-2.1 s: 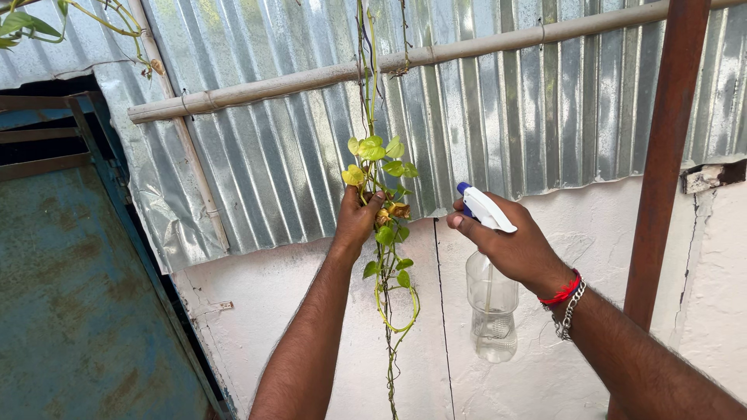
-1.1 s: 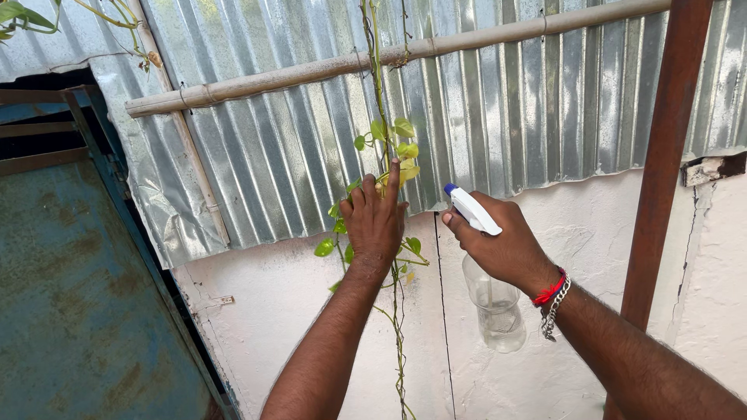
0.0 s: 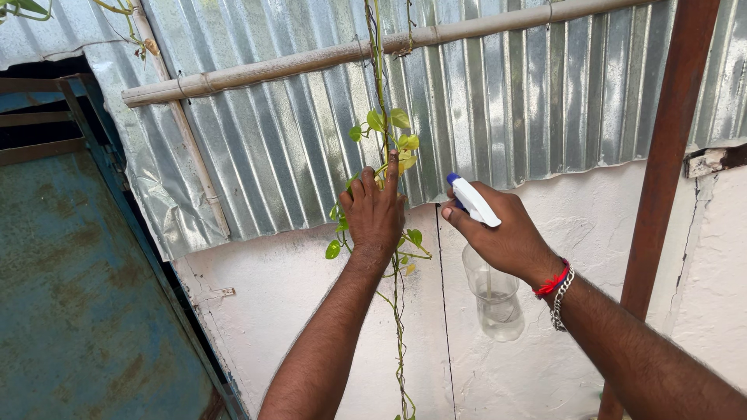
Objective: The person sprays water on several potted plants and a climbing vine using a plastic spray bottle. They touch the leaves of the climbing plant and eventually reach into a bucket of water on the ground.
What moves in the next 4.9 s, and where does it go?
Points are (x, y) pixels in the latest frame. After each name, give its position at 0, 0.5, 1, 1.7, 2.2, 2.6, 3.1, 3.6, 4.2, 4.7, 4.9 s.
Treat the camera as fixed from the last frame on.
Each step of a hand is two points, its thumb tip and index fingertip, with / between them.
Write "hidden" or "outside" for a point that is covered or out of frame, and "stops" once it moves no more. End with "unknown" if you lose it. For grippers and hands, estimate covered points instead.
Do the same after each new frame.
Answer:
clear plastic spray bottle with white nozzle: (490, 259) (494, 263) (501, 263) (503, 264) (499, 266) (500, 265) (497, 263) (491, 258) (495, 267) (491, 267) (490, 279)
green climbing vine: (385, 198) (388, 199) (378, 198) (374, 206) (372, 208) (374, 209) (375, 208) (377, 209) (386, 205) (387, 213) (392, 216)
left hand: (399, 202)/(392, 154) (395, 181)/(356, 157) (372, 175)/(365, 163) (371, 177)/(373, 171) (371, 176)/(371, 172) (371, 177)/(372, 172) (375, 177)/(375, 173) (376, 177)/(376, 171) (389, 191)/(369, 170) (374, 187)/(379, 177) (390, 192)/(381, 181)
right hand: (448, 210)/(450, 208) (449, 208)/(448, 214) (455, 206)/(455, 213) (460, 204)/(459, 213) (455, 207)/(456, 218) (458, 209)/(458, 219) (458, 208)/(456, 212) (455, 206)/(455, 201) (453, 212)/(456, 218) (451, 215)/(451, 209) (442, 224)/(443, 227)

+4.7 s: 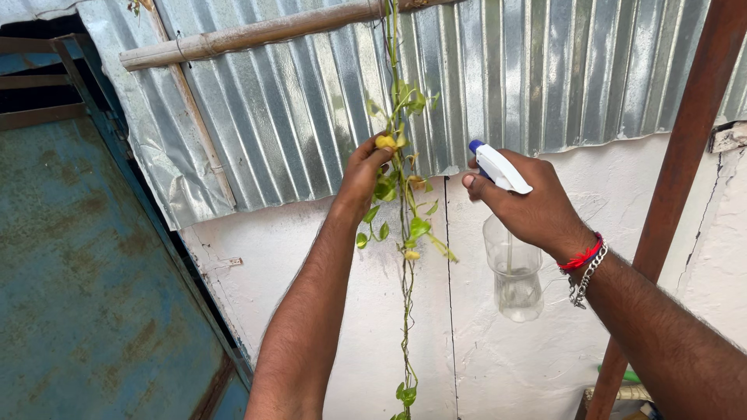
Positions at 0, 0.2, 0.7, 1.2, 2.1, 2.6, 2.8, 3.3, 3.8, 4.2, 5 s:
clear plastic spray bottle with white nozzle: (509, 233) (508, 245) (513, 255) (520, 271) (531, 280) (531, 291) (532, 289) (536, 290) (536, 286) (538, 299) (544, 317)
left hand: (387, 150)/(392, 140) (403, 156)/(394, 144) (405, 156)/(395, 149) (406, 158)/(396, 151) (399, 191)/(377, 190) (435, 252)/(399, 214) (423, 243)/(401, 221) (409, 240)/(398, 222) (401, 233)/(408, 229) (390, 232)/(402, 230) (385, 232)/(396, 229)
right hand: (468, 178)/(468, 173) (458, 188)/(459, 192) (460, 202)/(466, 206) (461, 224)/(468, 214) (477, 231)/(484, 241) (471, 245)/(475, 251) (469, 244)/(473, 243) (472, 245)/(474, 242) (475, 240)/(487, 251) (469, 256)/(474, 261) (474, 286)/(488, 289)

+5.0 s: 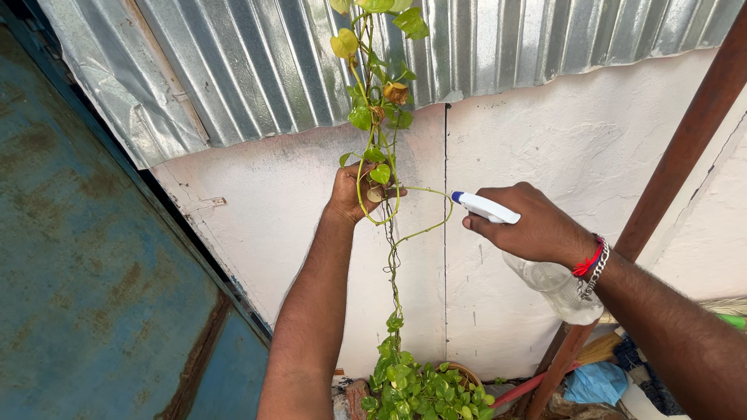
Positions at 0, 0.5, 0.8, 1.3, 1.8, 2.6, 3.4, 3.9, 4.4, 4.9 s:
clear plastic spray bottle with white nozzle: (533, 257) (518, 229) (519, 217) (515, 224) (527, 235) (521, 261) (530, 261) (517, 250) (532, 232) (572, 215)
green climbing vine: (378, 107) (380, 112) (379, 112) (389, 113) (397, 122) (406, 129) (407, 125) (409, 124) (419, 119) (443, 105)
left hand: (372, 165)/(384, 162) (375, 167)/(388, 164) (373, 167)/(388, 165) (390, 178)/(395, 163) (329, 230)/(347, 229) (383, 189)/(373, 166) (416, 171)/(407, 160) (419, 173)/(409, 160) (442, 177)/(439, 155) (464, 166)/(477, 127)
right hand: (465, 225)/(478, 228) (461, 185)/(473, 190) (466, 163)/(476, 173) (472, 180)/(480, 183) (484, 187)/(489, 192) (473, 224)/(474, 219) (482, 223)/(487, 218) (468, 212)/(474, 214) (467, 186)/(480, 185) (500, 164)/(519, 162)

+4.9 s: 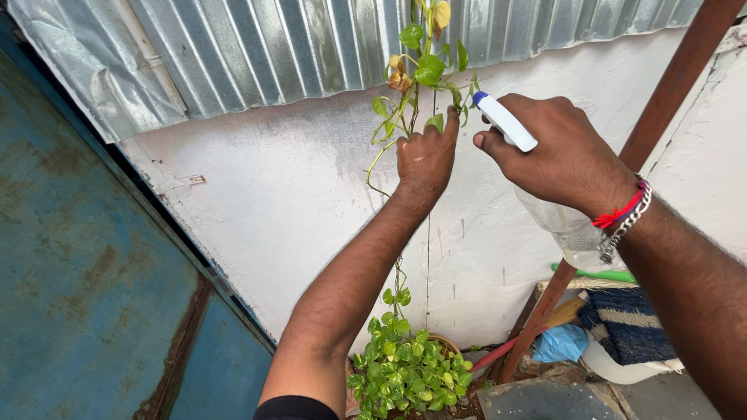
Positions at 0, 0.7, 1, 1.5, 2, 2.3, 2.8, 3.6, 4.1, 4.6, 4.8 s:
clear plastic spray bottle with white nozzle: (549, 189) (564, 201) (568, 205) (547, 179) (556, 105) (555, 107) (554, 166) (533, 255) (497, 286) (479, 297) (477, 298)
green climbing vine: (418, 84) (426, 90) (430, 90) (431, 92) (428, 89) (424, 87) (418, 92) (394, 126) (384, 137) (393, 150) (390, 147)
left hand: (438, 147)/(451, 107) (446, 149)/(450, 107) (453, 145)/(457, 103) (458, 151)/(455, 118) (452, 150)/(458, 99) (448, 151)/(455, 99) (444, 151)/(450, 99) (419, 184)/(386, 158) (390, 223)/(331, 200) (412, 215)/(351, 177) (406, 208)/(356, 179)
right hand: (479, 141)/(497, 139) (491, 160)/(508, 150) (489, 166)/(504, 152) (474, 146)/(487, 129) (482, 39)/(498, 26) (483, 44)/(494, 18) (480, 120)/(493, 115) (480, 222)/(485, 214) (463, 249)/(463, 246) (452, 260)/(453, 262) (450, 263)/(452, 260)

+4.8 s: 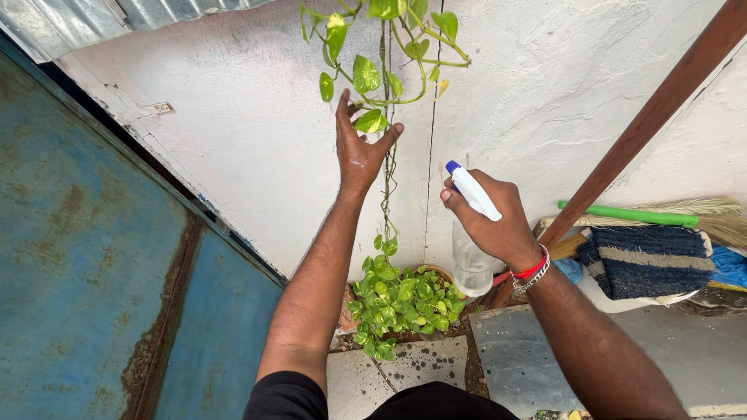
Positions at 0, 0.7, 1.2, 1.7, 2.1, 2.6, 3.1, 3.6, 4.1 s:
clear plastic spray bottle with white nozzle: (470, 231) (462, 241) (451, 256) (440, 276) (434, 279) (436, 283) (430, 289) stops
green climbing vine: (385, 52) (390, 65) (386, 54) (382, 63) stops
left hand: (402, 129)/(346, 93) (399, 134)/(361, 100) (377, 157)/(357, 142) (390, 198)/(396, 198) (391, 198)/(399, 196) (388, 210)/(390, 204) (392, 223)/(389, 209) stops
right hand: (446, 194)/(447, 190) (433, 201)/(438, 204) (420, 220)/(426, 222) (410, 240)/(419, 240) (404, 244)/(414, 244) (409, 245)/(418, 247) (404, 255)/(414, 256) stops

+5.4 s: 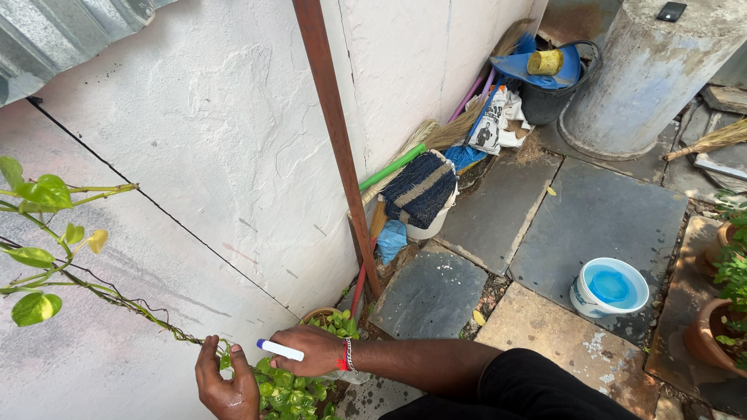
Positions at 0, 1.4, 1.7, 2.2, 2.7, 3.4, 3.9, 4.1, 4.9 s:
clear plastic spray bottle with white nozzle: (317, 363) (347, 362) (351, 366) (366, 389) outside outside outside outside outside
green climbing vine: (33, 245) (138, 362) stops
left hand: (235, 349)/(212, 339) (255, 381)/(237, 371) (260, 391)/(234, 381) (319, 415)/(299, 400) outside/(345, 418) outside outside outside outside
right hand: (272, 367)/(279, 356) (304, 364)/(309, 357) (305, 370)/(316, 361) (320, 384)/(329, 378) (311, 415)/(325, 408) outside outside outside outside/(270, 419)

